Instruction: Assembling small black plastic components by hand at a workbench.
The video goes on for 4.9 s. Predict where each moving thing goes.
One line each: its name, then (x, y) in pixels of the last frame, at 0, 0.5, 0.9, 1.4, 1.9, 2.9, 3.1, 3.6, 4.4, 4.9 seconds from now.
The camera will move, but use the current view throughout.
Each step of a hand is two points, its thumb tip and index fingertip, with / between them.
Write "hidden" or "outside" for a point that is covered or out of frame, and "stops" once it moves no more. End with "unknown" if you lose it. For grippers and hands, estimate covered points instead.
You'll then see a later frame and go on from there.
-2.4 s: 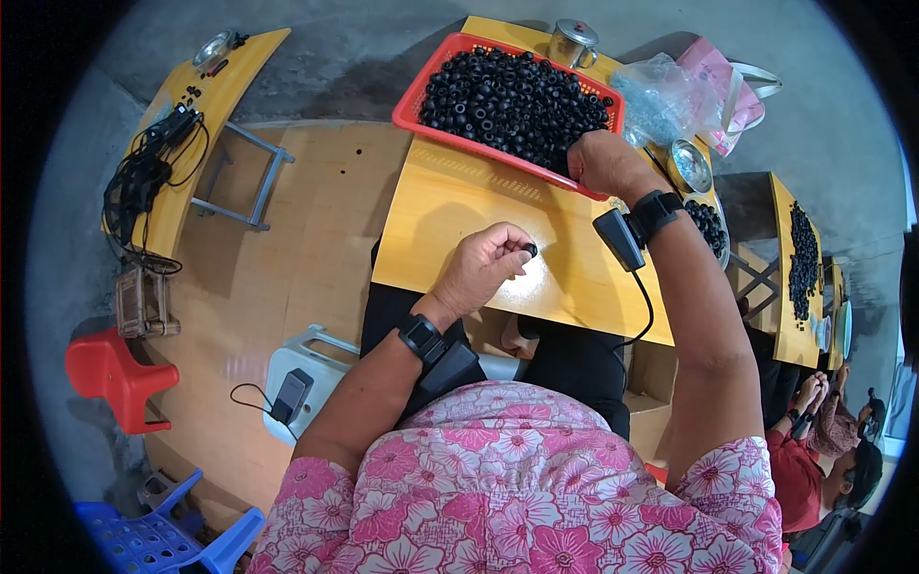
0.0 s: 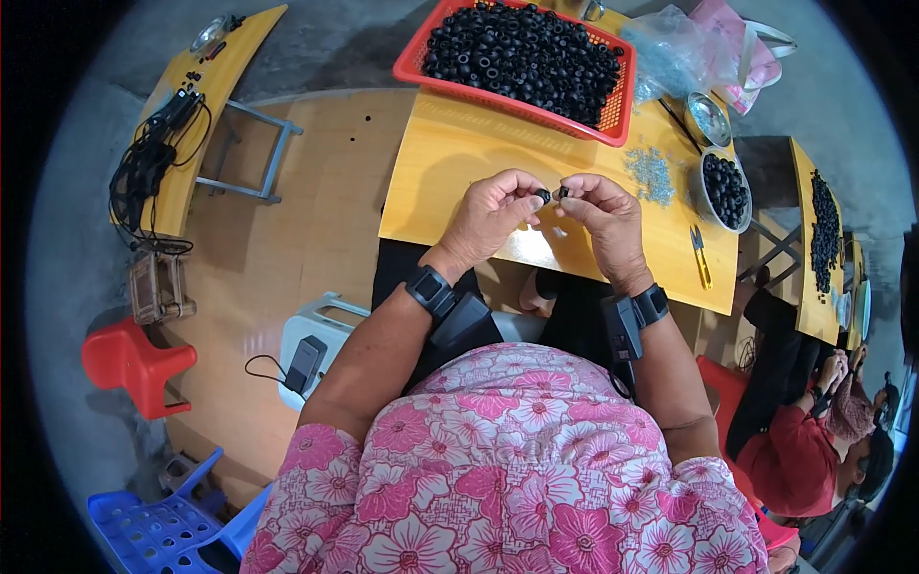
right hand: (566, 202)/(562, 186) (561, 206)/(550, 183) (567, 201)/(562, 185) (568, 200)/(563, 184) (561, 204)/(557, 187) (559, 204)/(555, 189) (556, 203)/(553, 188) (558, 199)/(551, 186) (558, 197)/(552, 187) (562, 199)/(542, 196)

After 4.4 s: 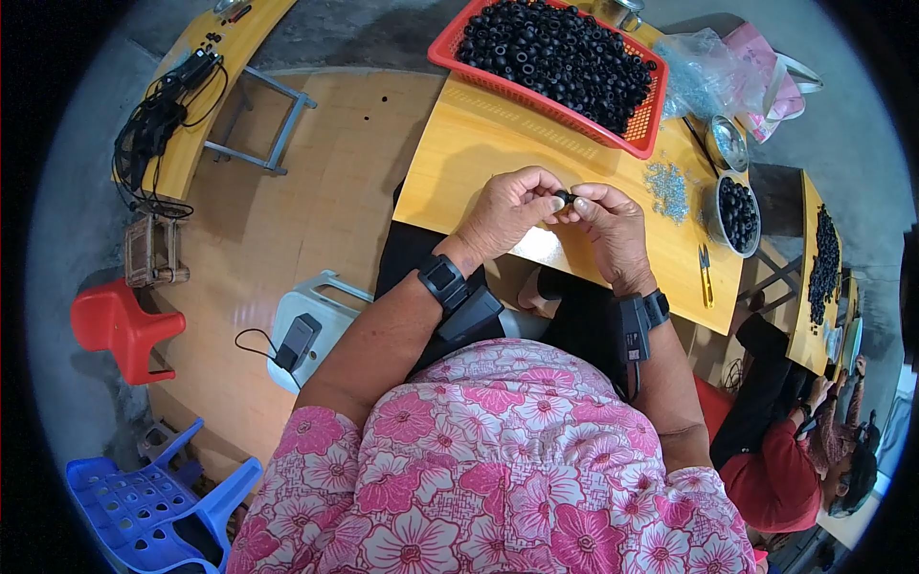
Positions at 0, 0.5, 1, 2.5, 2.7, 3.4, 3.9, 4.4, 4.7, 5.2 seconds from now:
right hand: (578, 201)/(573, 190) (583, 203)/(563, 198) (586, 205)/(565, 202) (587, 200)/(562, 208) (589, 203)/(565, 214) (593, 193)/(563, 201) (589, 195)/(567, 206) (581, 197)/(572, 191) stops

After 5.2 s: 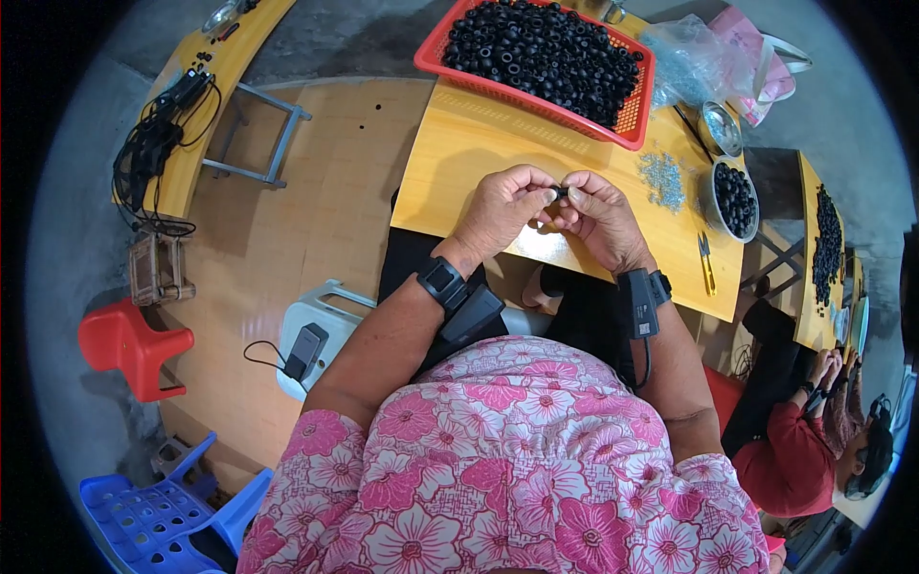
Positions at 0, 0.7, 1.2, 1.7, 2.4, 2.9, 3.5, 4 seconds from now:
left hand: (548, 194)/(556, 190) (548, 194)/(556, 190) (551, 197)/(554, 189) (548, 195)/(551, 189) (547, 191)/(548, 186) (546, 190)/(549, 186) (555, 199)/(561, 187) (564, 214)/(565, 181)
right hand: (572, 190)/(564, 186) (574, 190)/(560, 199) (577, 186)/(556, 204) (572, 186)/(561, 183) (570, 184)/(561, 185) (574, 181)/(558, 190) (575, 189)/(555, 198) (563, 203)/(556, 197)

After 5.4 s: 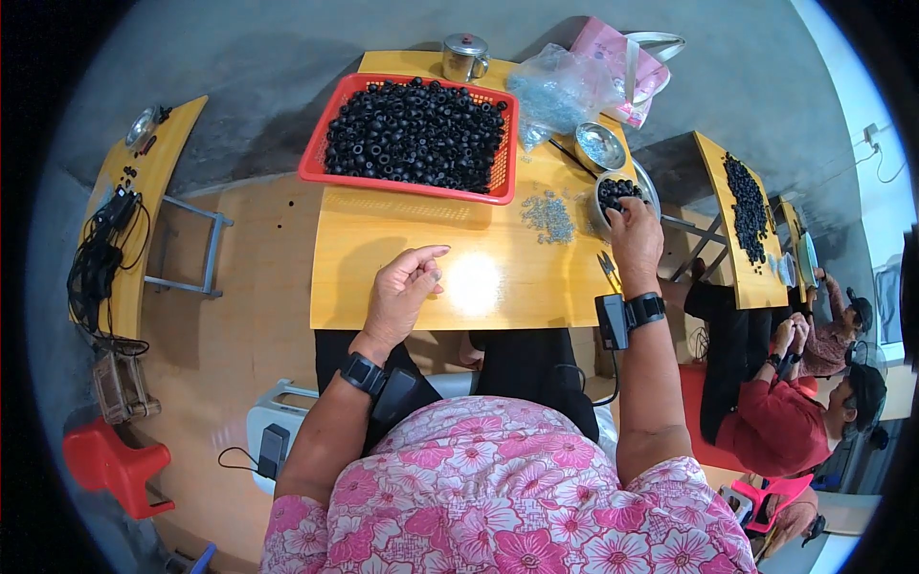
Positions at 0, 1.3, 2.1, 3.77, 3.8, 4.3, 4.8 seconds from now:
right hand: (613, 210)/(622, 202) (479, 165)/(472, 157) (462, 261)/(452, 258) (547, 254)/(551, 247) stops

